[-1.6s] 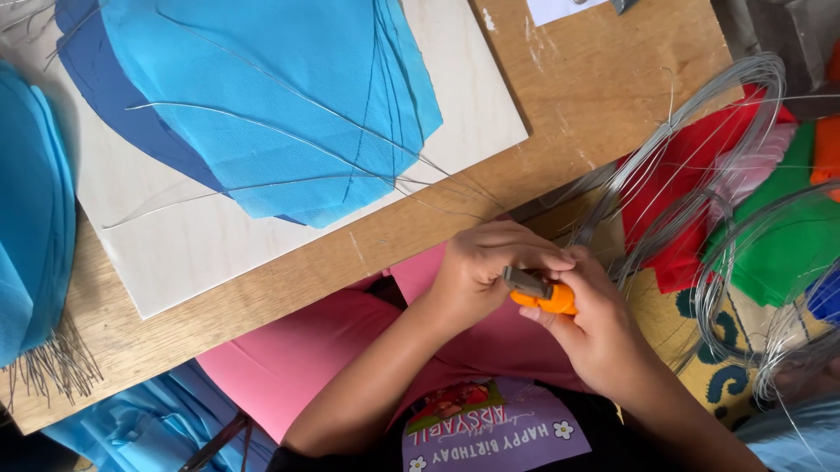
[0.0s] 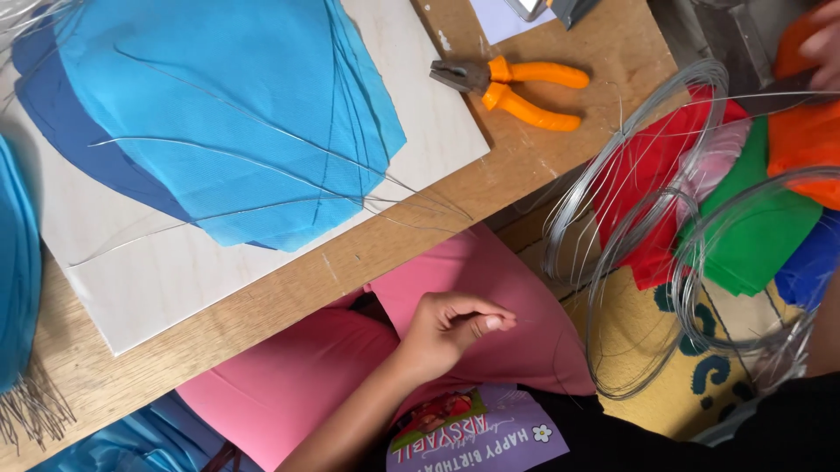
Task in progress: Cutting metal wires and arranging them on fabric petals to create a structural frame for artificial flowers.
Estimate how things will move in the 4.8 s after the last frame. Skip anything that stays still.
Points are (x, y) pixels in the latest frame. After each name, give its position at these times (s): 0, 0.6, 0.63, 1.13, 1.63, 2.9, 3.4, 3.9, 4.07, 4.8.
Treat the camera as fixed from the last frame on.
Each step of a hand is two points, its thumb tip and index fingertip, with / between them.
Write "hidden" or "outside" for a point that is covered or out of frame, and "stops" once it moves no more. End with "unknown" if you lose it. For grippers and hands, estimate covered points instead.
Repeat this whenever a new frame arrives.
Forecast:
long silver wire strand: hidden hidden hidden hidden hidden outside outside (707, 29) (705, 40) (699, 79)
left hand: (501, 319)/(509, 316) (506, 330)/(517, 331) (507, 331)/(518, 332) (541, 303)/(558, 282) (660, 205)/(662, 184) (711, 13)/(719, 34) (688, 14)/(699, 30) (757, 3)/outside (794, 8)/outside (552, 243)/(534, 224)

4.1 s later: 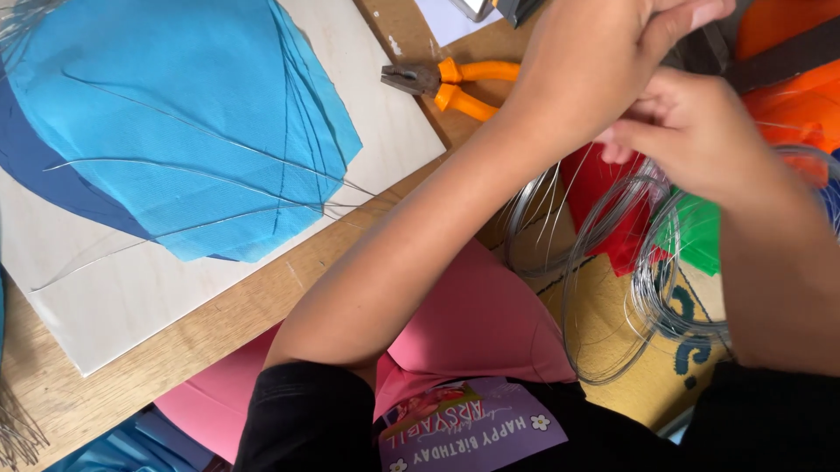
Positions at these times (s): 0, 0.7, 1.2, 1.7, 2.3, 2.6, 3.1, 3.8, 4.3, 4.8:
long silver wire strand: (623, 41) (633, 77) (607, 107) (582, 122) (535, 215) (538, 223) (517, 273) (492, 239) (455, 264) (463, 293)
tied coil of silver wire: (558, 203) (558, 203) (558, 203) (558, 203) (558, 203) (558, 203) (558, 203) (558, 203) (558, 203) (579, 203)
left hand: (692, 8)/outside (512, 242)/(496, 224) (499, 198)/(522, 197) (504, 194)/(515, 199) (499, 310)/(493, 314) (506, 300)/(498, 313) (500, 295)/(500, 288) (495, 250)/(498, 245) (386, 362)/(399, 382) (399, 365)/(425, 377)
right hand: (600, 137)/(598, 111) (584, 105)/(589, 106) (562, 140)/(568, 133) (558, 145)/(563, 141) (580, 119)/(575, 115) (592, 103)/(619, 125) (514, 263)/(509, 263) (496, 308)/(491, 297) (519, 221)/(513, 215) (501, 232)/(500, 225)

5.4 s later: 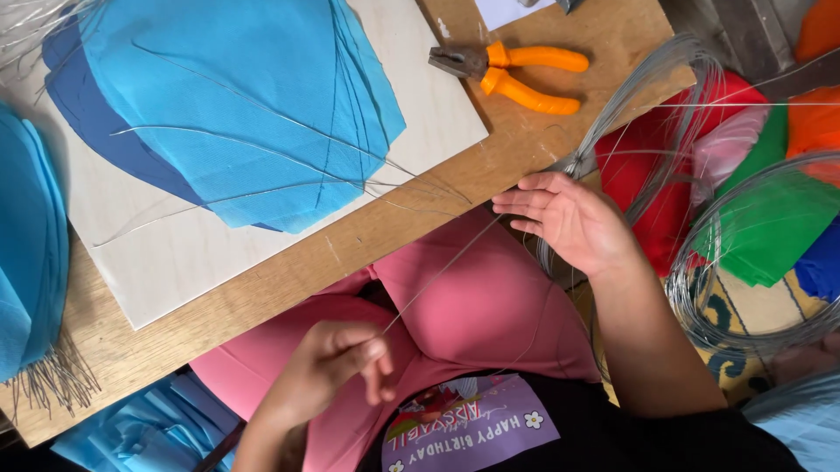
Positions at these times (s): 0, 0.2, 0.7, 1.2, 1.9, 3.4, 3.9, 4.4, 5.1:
long silver wire strand: (444, 269) (390, 316) (422, 289) (405, 347) (354, 330) (459, 339) (491, 341) (435, 317) (315, 267)
tied coil of silver wire: (633, 138) (630, 138) (630, 165) (625, 148) (641, 137) (616, 166) stops
left hand: (384, 343)/(386, 375) (302, 411)/(310, 449) (342, 397)/(345, 429) outside (284, 444)/(273, 454) unknown
right hand: (558, 179)/(521, 187) (563, 176)/(524, 185) (541, 189)/(526, 198) (540, 184)/(502, 205) (566, 168)/(531, 193) (505, 292)/(491, 294) (539, 283)/(537, 278) (511, 318)/(518, 312) (510, 332)/(496, 324)

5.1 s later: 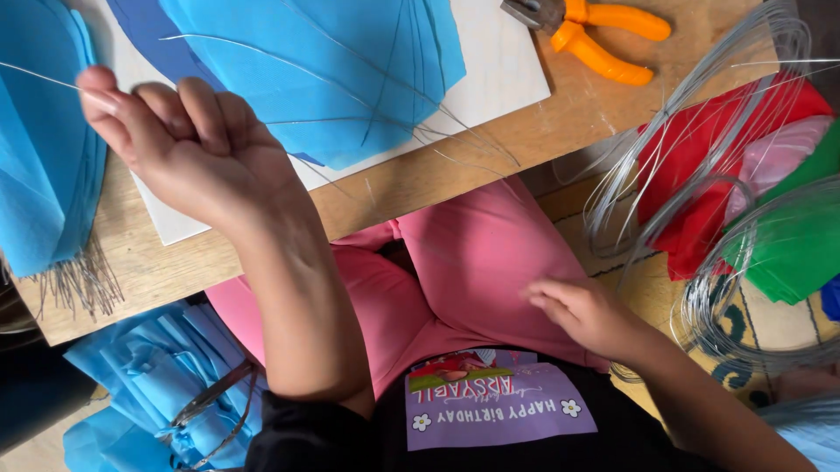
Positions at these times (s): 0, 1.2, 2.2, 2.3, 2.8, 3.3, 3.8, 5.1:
long silver wire strand: (361, 201) (369, 179) (381, 185) (394, 185) (384, 150) (384, 167) (391, 171) (358, 141)
left hand: (113, 90)/(107, 75) (96, 72)/(110, 44) (95, 35)/(126, 24) (173, 27)/(205, 22) (259, 36)/(284, 29) (250, 1)/outside (271, 21)/(297, 22) (206, 40)/(223, 39)
right hand: (538, 303)/(524, 294) (511, 265)/(498, 264) (496, 279)/(515, 314) (524, 295)/(540, 330) (504, 245)/(477, 219) (439, 217)/(426, 240) (449, 240)/(446, 260) (509, 220)/(522, 247)

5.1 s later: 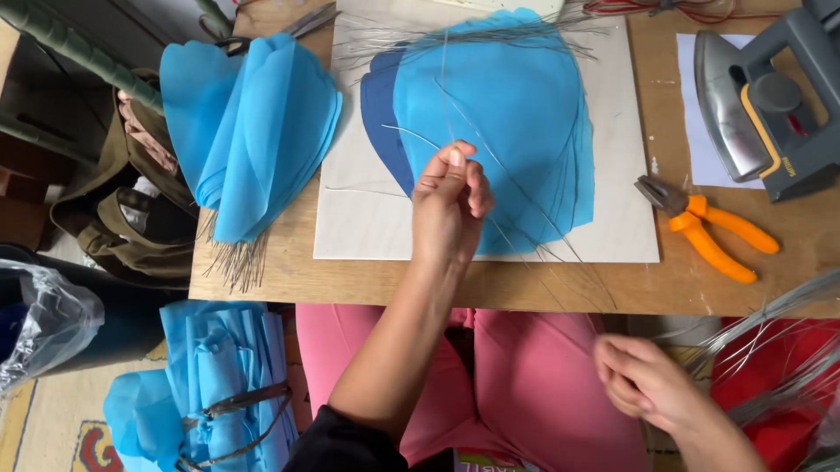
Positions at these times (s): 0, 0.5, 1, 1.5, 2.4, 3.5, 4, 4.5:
long silver wire strand: (512, 243) (529, 281) (520, 272) (519, 261) (541, 290) (600, 286) (659, 332) (647, 329)
left hand: (462, 152)/(472, 154) (511, 202)/(528, 192) (512, 230)/(511, 215) (515, 237)/(513, 230) (534, 265)/(534, 259) (535, 264)/(525, 239) unknown
right hand: (601, 351)/(607, 381) (596, 377)/(569, 388) (538, 318)/(522, 331) (526, 274)/(513, 290) (546, 309)/(528, 323) (602, 296)/(581, 308) (677, 298)/(656, 308) (663, 295)/(638, 306)

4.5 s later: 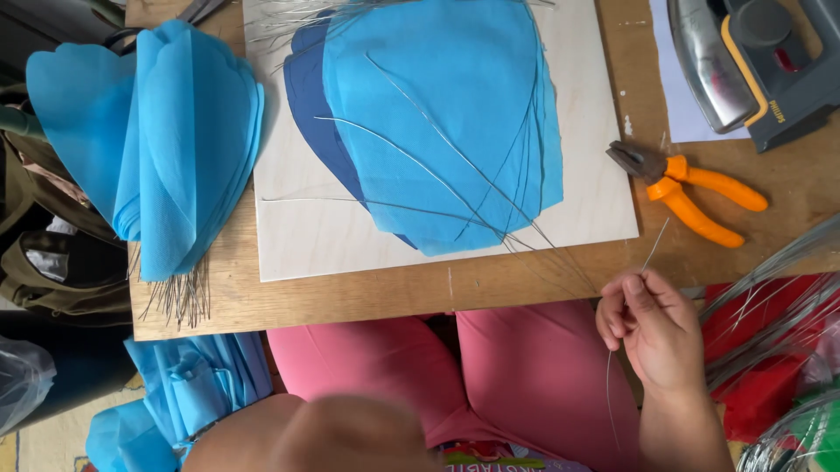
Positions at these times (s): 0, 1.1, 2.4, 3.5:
long silver wire strand: (617, 321) (643, 306) (565, 312) (472, 243)
left hand: (394, 467)/outside (533, 255)/(527, 242) (529, 288)/(541, 268) (444, 133)/(453, 126)
right hand: (631, 282)/(607, 296) (701, 186)/(647, 173) (568, 164)/(553, 198) (490, 263)/(465, 265)

